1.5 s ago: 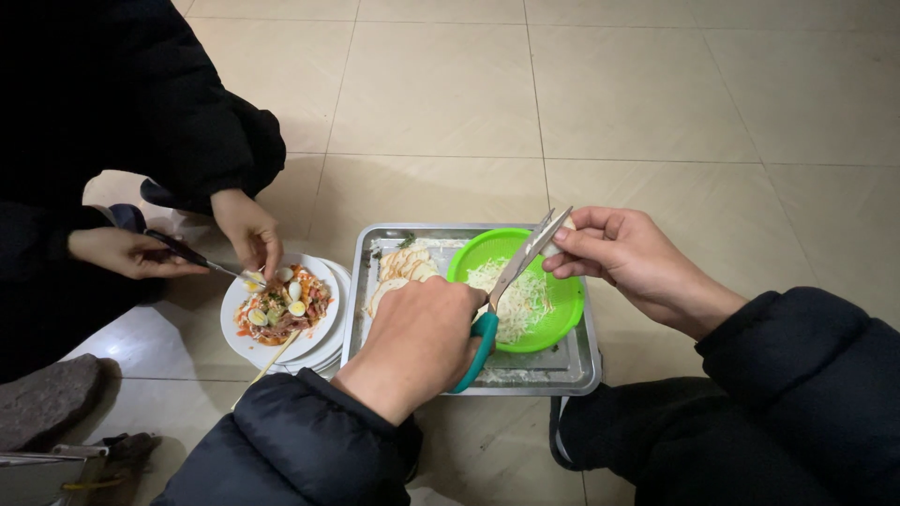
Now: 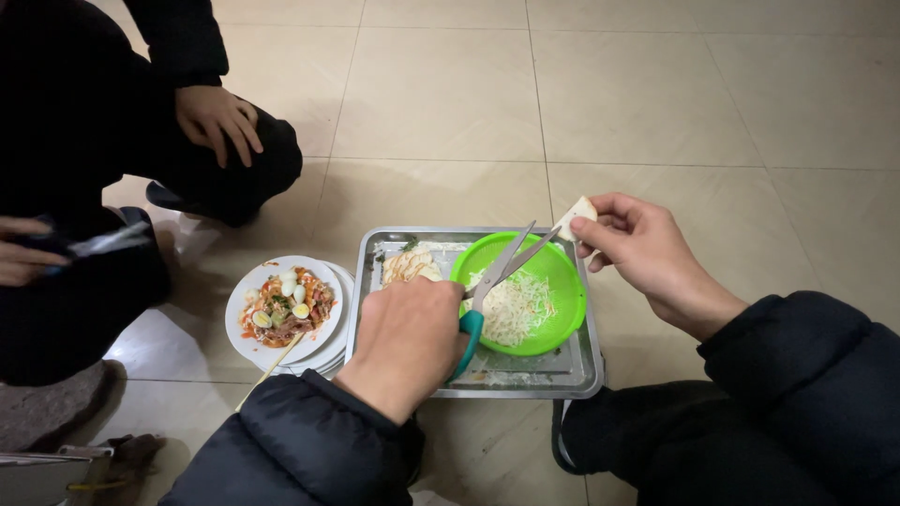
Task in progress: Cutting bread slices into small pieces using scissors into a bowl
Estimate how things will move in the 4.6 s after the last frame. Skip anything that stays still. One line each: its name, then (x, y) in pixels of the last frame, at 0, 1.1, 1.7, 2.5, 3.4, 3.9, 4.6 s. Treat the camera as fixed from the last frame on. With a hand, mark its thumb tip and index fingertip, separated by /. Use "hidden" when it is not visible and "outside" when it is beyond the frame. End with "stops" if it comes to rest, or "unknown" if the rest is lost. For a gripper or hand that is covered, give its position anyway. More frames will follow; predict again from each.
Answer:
teal-handled scissors: (480, 294) (483, 300) (489, 309) (468, 316) (516, 288) (520, 299) (520, 299)
triangular piece of bread: (577, 218) (539, 248) (538, 250) (614, 205) (600, 237) (559, 240) (546, 235)
left hand: (444, 330)/(450, 307) (439, 330)/(439, 316) (437, 333)/(442, 319) (447, 334)/(440, 313) (501, 299)/(495, 297) (283, 358)/(262, 356) (271, 362)/(270, 365)
right hand: (575, 223)/(578, 215) (541, 255)/(542, 244) (537, 255)/(539, 245) (608, 218)/(618, 205) (605, 244)/(601, 237) (565, 251)/(562, 241) (550, 245)/(548, 235)

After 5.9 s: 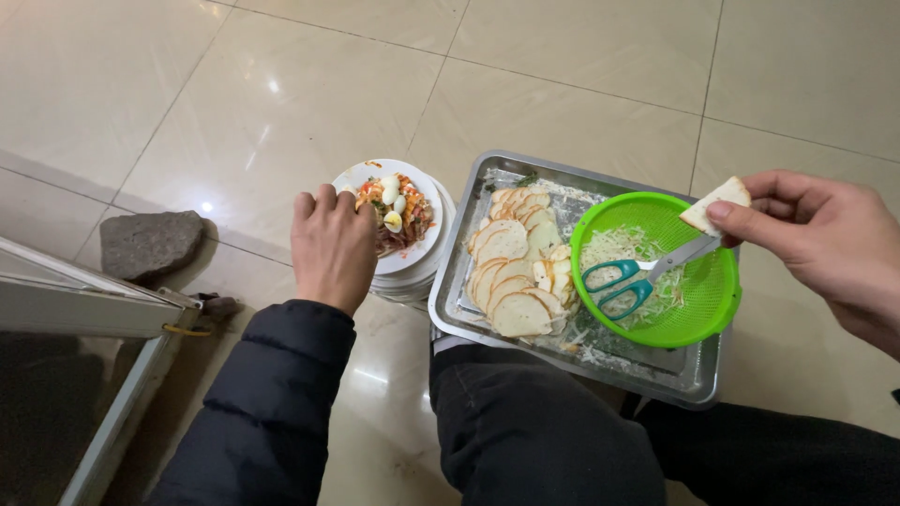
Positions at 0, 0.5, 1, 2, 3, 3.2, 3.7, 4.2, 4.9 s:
left hand: (364, 218)/(359, 223) (361, 228)/(354, 236) (366, 240)/(357, 245) (367, 241)/(360, 248) (362, 238)/(357, 247) (368, 241)/(361, 249) (364, 236)/(355, 246) (364, 232)/(356, 242) (376, 238)/(369, 247)

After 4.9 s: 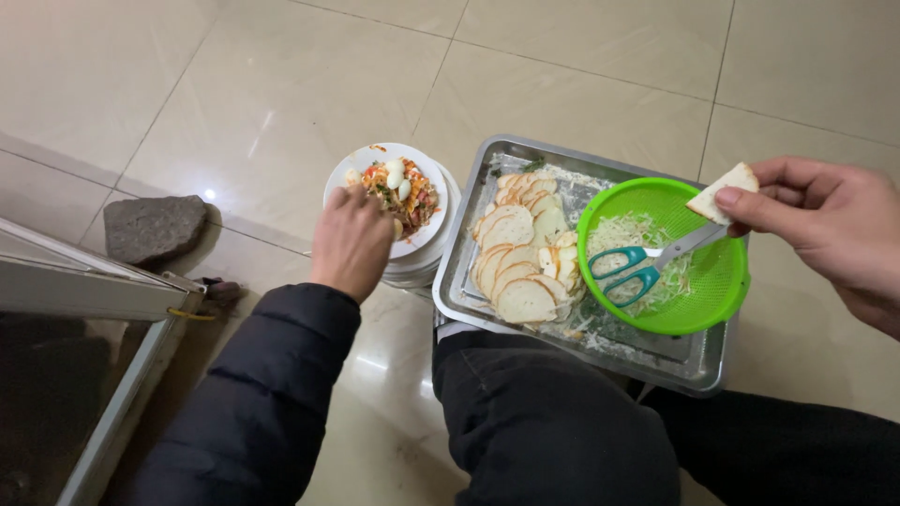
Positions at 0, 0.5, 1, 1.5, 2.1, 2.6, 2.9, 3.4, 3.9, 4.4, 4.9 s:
teal-handled scissors: (660, 259) (660, 259) (660, 259) (660, 259) (660, 259) (660, 259) (660, 259) (660, 259) (660, 259) (660, 259) (626, 245)
triangular piece of bread: (723, 193) (727, 188) (732, 189) (732, 192) (734, 191) (733, 213) (739, 205) (745, 205) (752, 199) (764, 197) (842, 212)
wooden skewer: hidden (363, 207) (360, 199) (362, 216) (373, 213) (564, 356) (461, 290) (357, 224) (381, 236) (368, 246) (368, 246)
wooden skewer: hidden (379, 233) (381, 254) stops
left hand: (381, 219)/(375, 228) (345, 215)/(355, 206) (347, 208)/(355, 198) (343, 225)/(356, 219) (357, 228)/(370, 218) (491, 364)/(501, 356) unknown
right hand: (732, 203)/(724, 192) (736, 201)/(729, 192) (740, 202)/(732, 193) (740, 202)/(728, 197) (743, 204)/(730, 199) (741, 226)/(727, 215) (748, 215)/(730, 209) (753, 212)/(737, 212) (760, 206)/(745, 206) (773, 211)/(758, 204) (854, 229)/(830, 220)

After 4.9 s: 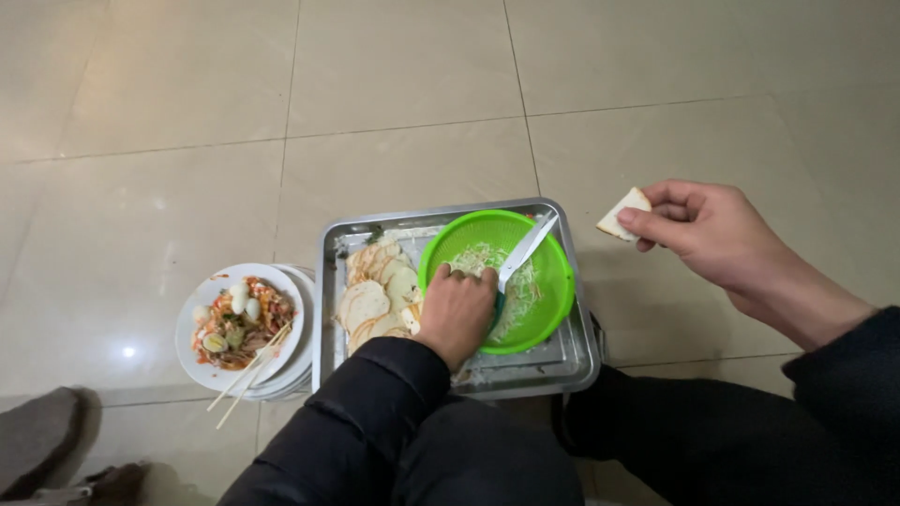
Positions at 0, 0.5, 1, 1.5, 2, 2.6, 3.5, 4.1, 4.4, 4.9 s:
teal-handled scissors: (501, 278) (509, 283) (497, 278) (459, 278) (459, 295) (438, 311) (450, 288) (454, 298) (464, 295) (469, 295)
triangular piece of bread: (624, 214) (638, 218) (619, 229) (565, 240) (534, 237) (515, 229) (539, 212) (533, 216) (539, 217) (541, 217)
left hand: (491, 293)/(478, 290) (492, 298)/(494, 269) (464, 298)/(484, 259) (485, 312)/(444, 274) (456, 335)/(453, 286) (423, 351)/(416, 348) (444, 323)/(428, 325) (438, 337)/(429, 313) (441, 341)/(437, 307) (445, 338)/(452, 299)
right hand: (635, 226)/(622, 220) (644, 226)/(632, 222) (626, 236)/(616, 233) (565, 243)/(564, 236) (538, 240)/(533, 229) (517, 231)/(516, 225) (545, 222)/(536, 218) (547, 216)/(542, 214) (538, 218)/(535, 217) (538, 218)/(536, 218)

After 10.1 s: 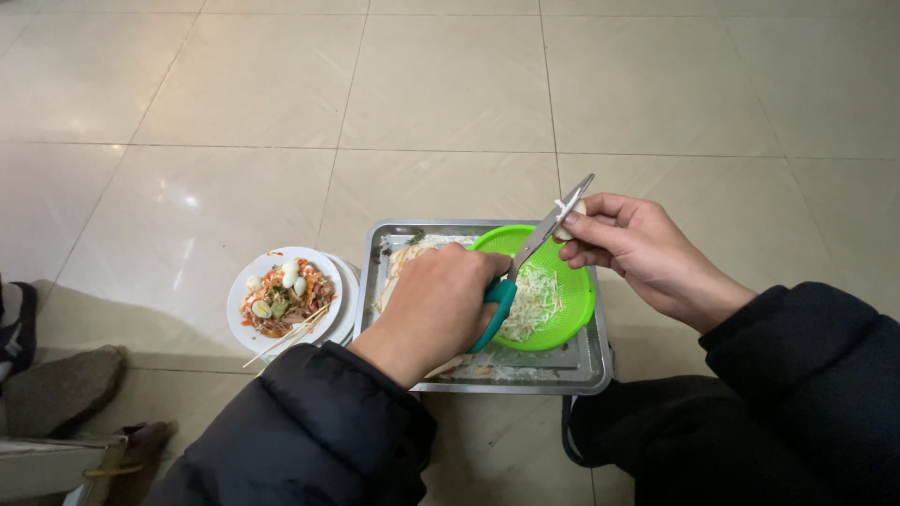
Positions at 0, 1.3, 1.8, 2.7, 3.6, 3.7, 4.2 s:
left hand: (483, 301)/(497, 280) (478, 302)/(489, 273) (482, 300)/(492, 284) (479, 296)/(487, 258) (480, 303)/(495, 272) (478, 301)/(494, 274) (481, 302)/(496, 286)
right hand: (568, 215)/(565, 218) (576, 208)/(571, 208) stops

